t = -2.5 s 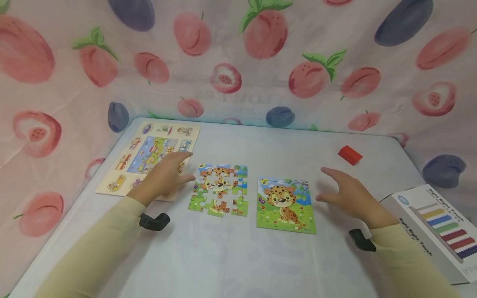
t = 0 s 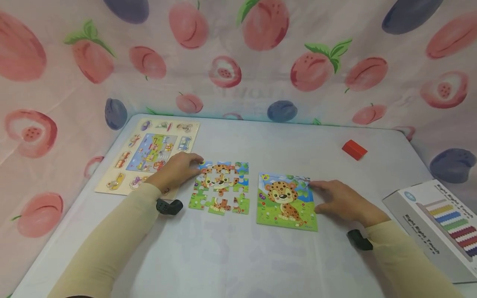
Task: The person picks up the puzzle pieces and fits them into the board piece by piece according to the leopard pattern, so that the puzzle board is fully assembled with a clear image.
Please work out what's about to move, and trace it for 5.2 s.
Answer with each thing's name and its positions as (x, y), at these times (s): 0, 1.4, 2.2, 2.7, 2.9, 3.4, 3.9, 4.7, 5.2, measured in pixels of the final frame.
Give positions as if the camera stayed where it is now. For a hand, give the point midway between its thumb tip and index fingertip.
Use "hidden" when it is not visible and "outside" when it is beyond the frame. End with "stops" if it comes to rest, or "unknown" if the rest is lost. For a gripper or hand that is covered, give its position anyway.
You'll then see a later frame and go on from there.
jigsaw corner piece with yellow logo: (205, 167) (205, 167) (206, 166) (206, 163) (211, 163) (229, 167) (245, 175) (257, 178) (258, 179)
left hand: (204, 166) (204, 166) (204, 165) (205, 163) (211, 164) (229, 166) (246, 174) (259, 180) (261, 180)
right hand: (312, 197) (303, 194) (301, 192) stops

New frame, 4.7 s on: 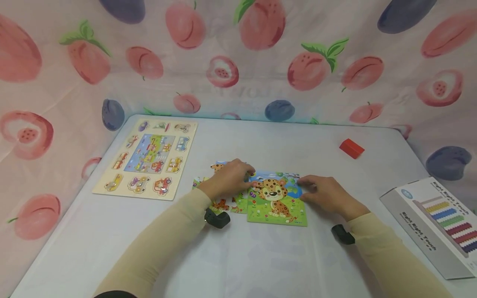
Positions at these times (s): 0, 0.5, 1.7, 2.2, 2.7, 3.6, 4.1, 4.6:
left hand: (257, 179) (260, 180) (264, 180) (268, 182) (269, 182) (265, 180) stops

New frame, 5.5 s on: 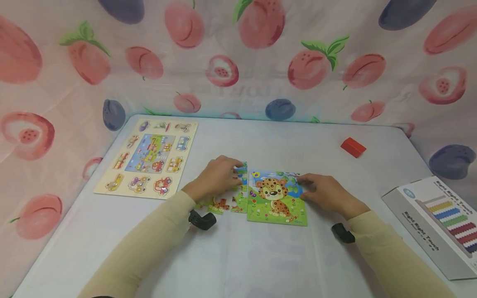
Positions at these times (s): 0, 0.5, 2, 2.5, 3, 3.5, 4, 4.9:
jigsaw piece with leopard forehead: (223, 167) (225, 167) (223, 166) (223, 167) (221, 164) (226, 164) (241, 166) (257, 176)
left hand: (244, 173) (233, 172) (220, 164) (220, 164) (219, 163) (225, 163) (239, 166) (256, 175)

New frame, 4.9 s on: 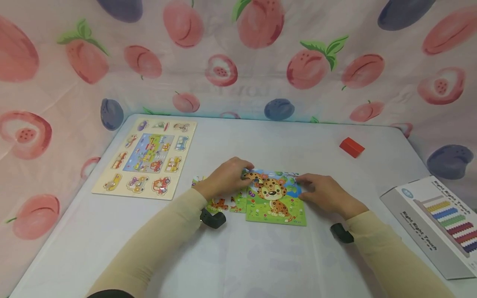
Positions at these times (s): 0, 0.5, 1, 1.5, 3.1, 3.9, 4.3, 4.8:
jigsaw piece with leopard forehead: (256, 175) (263, 177) (269, 179) (271, 178) stops
left hand: (254, 175) (262, 176) (267, 176) (269, 177) (273, 179) (273, 179) (272, 179) (257, 168)

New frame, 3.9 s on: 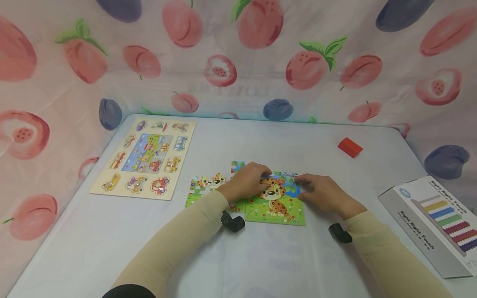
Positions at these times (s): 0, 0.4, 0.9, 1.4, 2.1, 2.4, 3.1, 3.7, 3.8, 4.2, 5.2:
blue-green jigsaw corner piece: (237, 166) (237, 166) (238, 166) (239, 167) (239, 166) (239, 166) (239, 166) (239, 165) (240, 164) (247, 164) (274, 175)
left hand: (272, 179) (271, 179) (256, 168) (239, 164) (238, 165) (238, 165) (238, 165) (239, 164) (238, 163) (245, 162) (272, 173)

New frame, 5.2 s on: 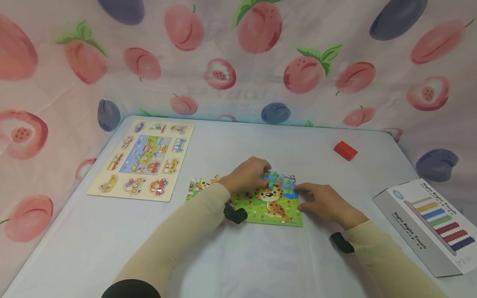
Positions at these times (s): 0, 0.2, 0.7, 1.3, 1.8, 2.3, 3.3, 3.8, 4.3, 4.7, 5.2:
blue-green jigsaw corner piece: (272, 177) (275, 178) (282, 179) (288, 180) stops
left hand: (270, 175) (273, 176) (280, 178) (285, 180) (286, 181) (285, 182) (285, 182) (285, 181) (266, 170) (242, 166) (216, 170)

